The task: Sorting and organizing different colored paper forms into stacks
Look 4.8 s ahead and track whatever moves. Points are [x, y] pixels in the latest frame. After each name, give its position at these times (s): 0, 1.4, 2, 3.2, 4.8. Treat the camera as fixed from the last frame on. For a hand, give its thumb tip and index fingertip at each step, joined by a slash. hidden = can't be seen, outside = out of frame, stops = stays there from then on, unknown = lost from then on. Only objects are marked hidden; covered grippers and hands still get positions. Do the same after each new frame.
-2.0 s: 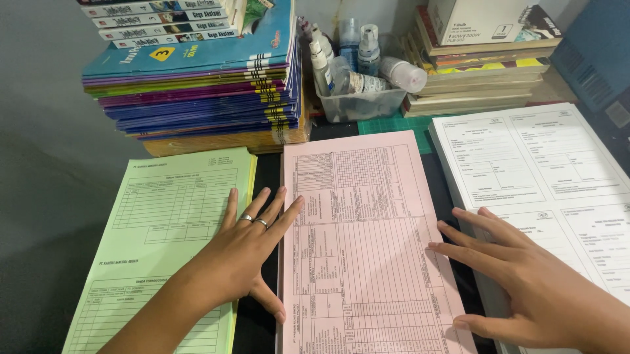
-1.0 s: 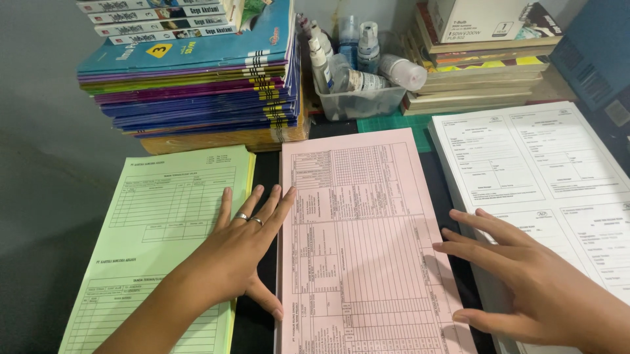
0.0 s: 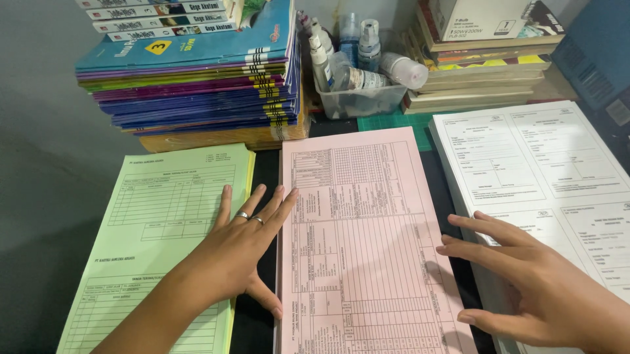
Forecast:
left hand: [284, 326]/[294, 193] [283, 328]/[291, 193] [290, 324]/[292, 190] [285, 333]/[295, 201] [307, 336]/[330, 273]
right hand: [462, 318]/[441, 246] [458, 319]/[439, 245] [461, 317]/[441, 249] [453, 349]/[425, 254] outside/[429, 310]

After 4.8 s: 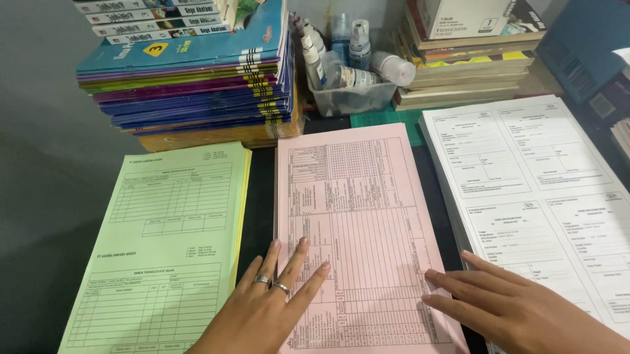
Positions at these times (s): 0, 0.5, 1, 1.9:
left hand: [304, 327]/[325, 265] [349, 296]/[363, 259] [402, 277]/[420, 227] unknown

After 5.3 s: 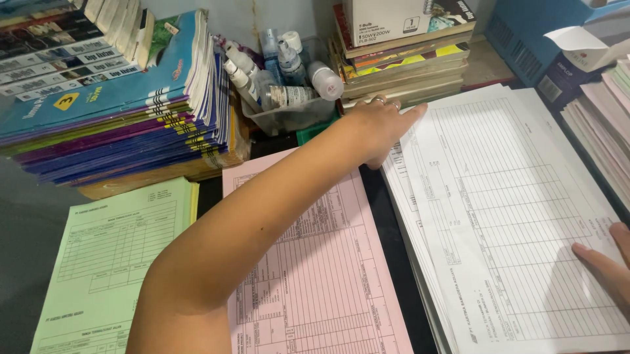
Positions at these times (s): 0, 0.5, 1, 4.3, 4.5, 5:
white form with ruled table: [512, 216] [509, 221] [511, 222] [502, 217] [506, 219] [459, 197]
left hand: [369, 158]/[420, 105] [367, 148]/[414, 99] [371, 145]/[409, 97] [391, 159]/[438, 112] [386, 159]/[440, 108] [387, 162]/[443, 121]

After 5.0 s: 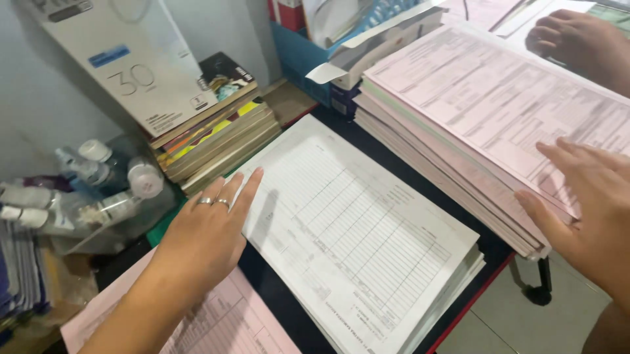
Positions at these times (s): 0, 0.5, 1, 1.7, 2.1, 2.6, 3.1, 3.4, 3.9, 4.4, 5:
pink form with dark section bars: [502, 106] [503, 106] [324, 229] outside outside outside outside outside outside outside outside
left hand: [231, 227]/[256, 173] [252, 234]/[272, 177] [270, 220]/[286, 196] outside outside outside outside outside outside outside outside
right hand: [517, 195]/[539, 144] [554, 181]/[543, 163] outside/[330, 332] [190, 291]/[164, 245] [213, 319]/[196, 294] [218, 324]/[195, 295] [217, 326]/[192, 300] [223, 325]/[201, 302] [221, 327]/[196, 298] [223, 330]/[201, 299] [219, 327]/[197, 304]

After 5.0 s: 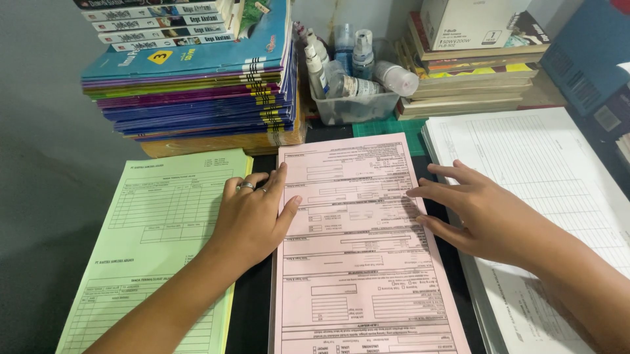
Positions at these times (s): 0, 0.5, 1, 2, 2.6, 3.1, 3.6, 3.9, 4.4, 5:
left hand: [298, 201]/[284, 166] [298, 203]/[283, 165] [299, 202]/[282, 160] [305, 217]/[298, 179] [306, 219]/[301, 180] [307, 219]/[302, 180] [307, 220]/[301, 184] [308, 220]/[295, 193] [313, 210]/[309, 185] [389, 149]/[387, 119]
right hand: [422, 225]/[410, 198] [423, 224]/[409, 197] [425, 222]/[413, 190] [415, 233]/[402, 204] [414, 234]/[402, 206] [415, 234]/[401, 205] [415, 235]/[402, 206] [425, 238]/[414, 203] [433, 348]/[432, 332] [399, 346]/[421, 335]

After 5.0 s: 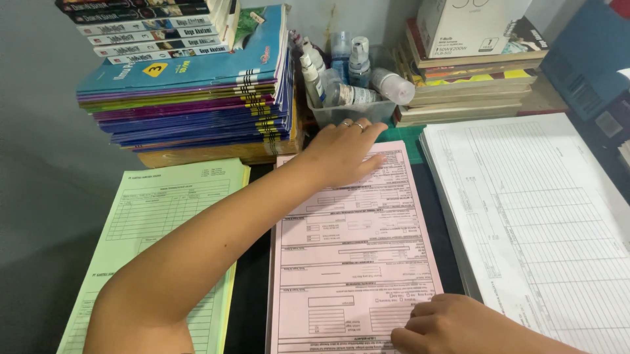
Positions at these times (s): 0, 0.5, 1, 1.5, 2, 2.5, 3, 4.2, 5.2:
left hand: [384, 157]/[382, 127] [383, 155]/[385, 131] [380, 155]/[383, 133] [371, 164]/[362, 153] [302, 213]/[287, 166] [297, 221]/[279, 175] [290, 218]/[273, 168] [293, 228]/[276, 200] [298, 241]/[293, 198]
right hand: outside/[417, 347] outside/[415, 350] outside/[412, 351] outside/[414, 344] [413, 300]/[406, 217] [408, 296]/[399, 216] [406, 295]/[399, 216] [405, 293]/[396, 214] [403, 296]/[393, 216]

